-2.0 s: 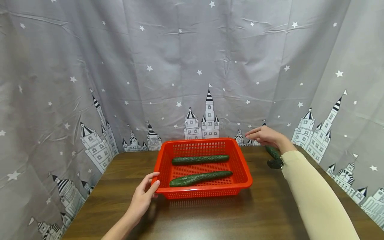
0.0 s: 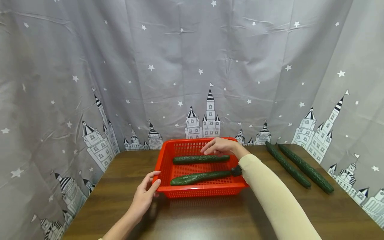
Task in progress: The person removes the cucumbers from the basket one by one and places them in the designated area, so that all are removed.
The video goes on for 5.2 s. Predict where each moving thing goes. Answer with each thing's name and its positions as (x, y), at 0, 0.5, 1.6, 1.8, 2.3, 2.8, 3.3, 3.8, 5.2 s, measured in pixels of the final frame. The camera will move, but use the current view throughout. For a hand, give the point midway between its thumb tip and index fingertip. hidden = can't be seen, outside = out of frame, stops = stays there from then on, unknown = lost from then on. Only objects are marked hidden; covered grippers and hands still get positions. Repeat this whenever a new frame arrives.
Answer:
green cucumber: (202, 177) (202, 177) (202, 177) (202, 177) (202, 177) (202, 175) (202, 175) (203, 170) (202, 167)
right hand: (196, 153) (193, 161) (199, 172) (200, 173) (201, 174) (201, 172) (201, 173) (200, 169) (199, 166)

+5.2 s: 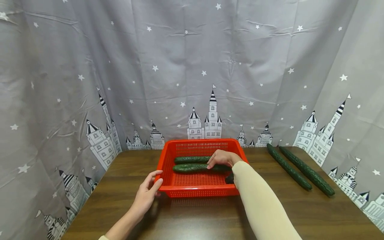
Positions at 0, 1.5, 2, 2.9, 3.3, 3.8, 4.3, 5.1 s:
green cucumber: (204, 167) (213, 145) (231, 139) (256, 139) (268, 147) (273, 158) (277, 167) (281, 168)
right hand: (200, 167) (210, 144) (226, 139) (252, 140) (261, 148) (264, 159) (268, 169) (272, 170)

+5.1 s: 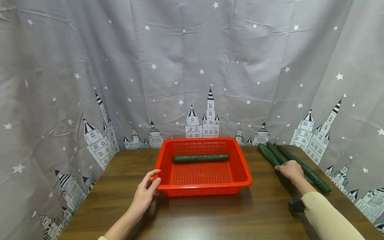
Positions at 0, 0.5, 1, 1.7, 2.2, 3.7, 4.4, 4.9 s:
right hand: (270, 169) (268, 161) (255, 149) (232, 141) (217, 138) (203, 153) (205, 157) (206, 160)

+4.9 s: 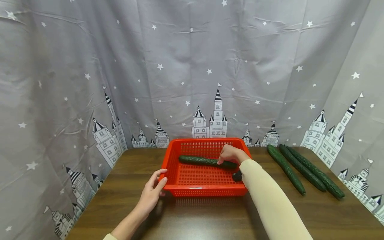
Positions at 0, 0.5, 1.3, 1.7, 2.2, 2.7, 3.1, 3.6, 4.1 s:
green cucumber: (208, 162) (208, 162) (207, 162) (207, 163) (208, 163) (208, 162) (209, 160) (209, 154) (213, 148)
right hand: (212, 163) (207, 162) (206, 162) (206, 162) (206, 162) (206, 161) (206, 158) (207, 153) (211, 148)

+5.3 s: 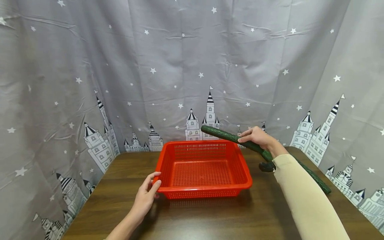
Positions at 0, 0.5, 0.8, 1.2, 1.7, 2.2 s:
green cucumber: (234, 138) (247, 139) (253, 141) (262, 146) (267, 154) hidden
right hand: (230, 139) (244, 140) (250, 142) (257, 147) (262, 156) unknown

